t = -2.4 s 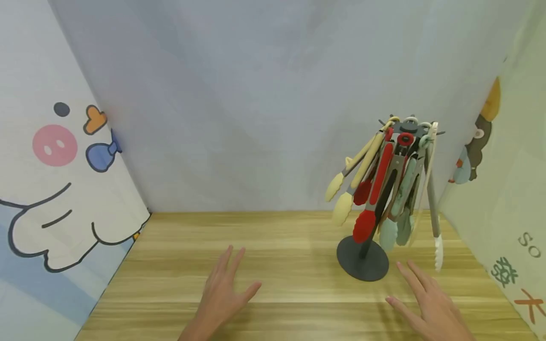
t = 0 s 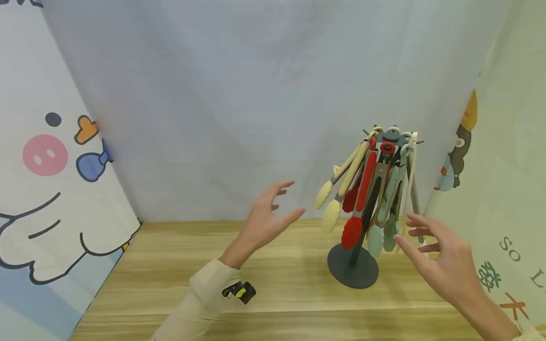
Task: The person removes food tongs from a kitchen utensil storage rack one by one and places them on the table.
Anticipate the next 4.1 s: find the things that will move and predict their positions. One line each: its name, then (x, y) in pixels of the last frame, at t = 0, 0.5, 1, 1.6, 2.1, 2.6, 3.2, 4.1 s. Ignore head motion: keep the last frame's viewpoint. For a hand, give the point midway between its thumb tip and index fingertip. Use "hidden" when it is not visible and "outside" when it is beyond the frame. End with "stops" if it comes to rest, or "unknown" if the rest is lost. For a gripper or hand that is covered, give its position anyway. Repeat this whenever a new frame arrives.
left hand: (296, 193) (313, 173) (328, 160) (343, 147) (366, 141) (377, 140) (379, 139) (369, 142)
right hand: (389, 224) (392, 209) (393, 195) (387, 184) (388, 182) (382, 180) stops

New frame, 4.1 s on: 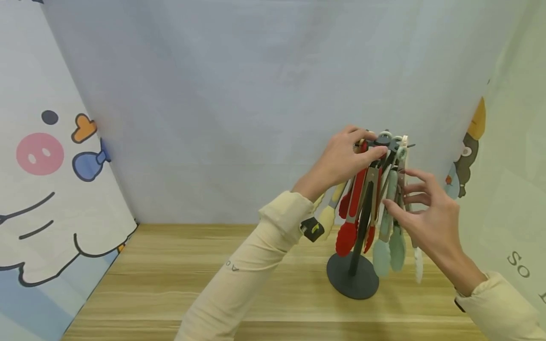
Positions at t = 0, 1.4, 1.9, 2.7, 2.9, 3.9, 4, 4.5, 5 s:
mint green tongs: (393, 208) (416, 233) (426, 244) (439, 258) (440, 260) (441, 280) (441, 281) (431, 285) (417, 288)
right hand: (383, 185) (404, 200) (408, 211) (416, 220) (417, 221) (416, 240) (416, 242) (411, 248) (398, 257)

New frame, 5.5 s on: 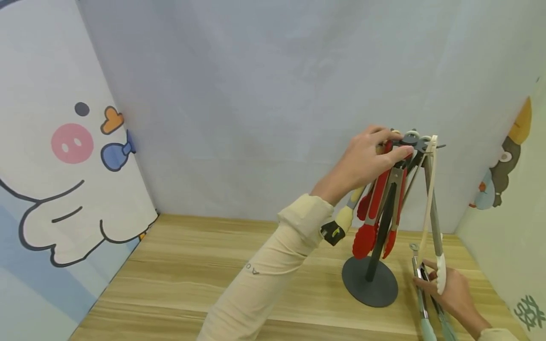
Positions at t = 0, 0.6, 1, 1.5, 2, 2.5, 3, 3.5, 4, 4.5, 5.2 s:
right hand: (406, 264) (402, 267) (398, 269) (395, 270) (399, 271) (431, 258) (447, 228) (445, 211) (428, 190) (421, 184) (408, 179)

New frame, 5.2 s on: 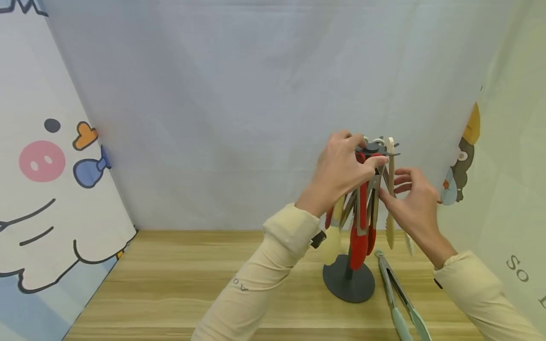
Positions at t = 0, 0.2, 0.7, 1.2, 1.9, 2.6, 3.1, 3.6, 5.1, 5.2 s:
beige plastic tongs: (390, 193) (389, 192) (386, 190) (385, 190) (394, 186) (400, 178) (406, 181) (411, 186) (416, 203) (416, 204)
dark gray rotating utensil rack: (358, 219) (359, 219) (356, 218) (356, 219) (356, 219) (356, 211) (355, 212) (356, 211) (354, 206) (354, 206)
left hand: (368, 158) (367, 158) (365, 158) (360, 155) (357, 153) (356, 149) (357, 151) (357, 151) (354, 148) (354, 148)
right hand: (377, 180) (375, 179) (373, 179) (370, 176) (383, 170) (391, 162) (396, 164) (402, 168) (403, 182) (403, 183)

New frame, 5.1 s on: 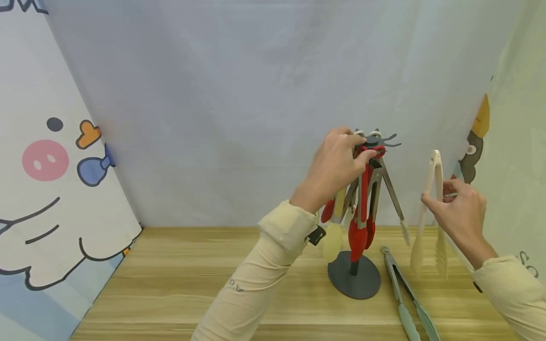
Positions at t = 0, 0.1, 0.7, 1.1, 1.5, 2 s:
beige plastic tongs: (433, 212) (434, 214) (438, 230) (441, 244) (443, 256) (457, 292)
dark gray rotating utensil rack: (361, 215) (361, 215) (360, 215) (360, 215) (360, 217) (358, 230)
right hand: (419, 188) (419, 190) (419, 200) (418, 211) (416, 221) (428, 249)

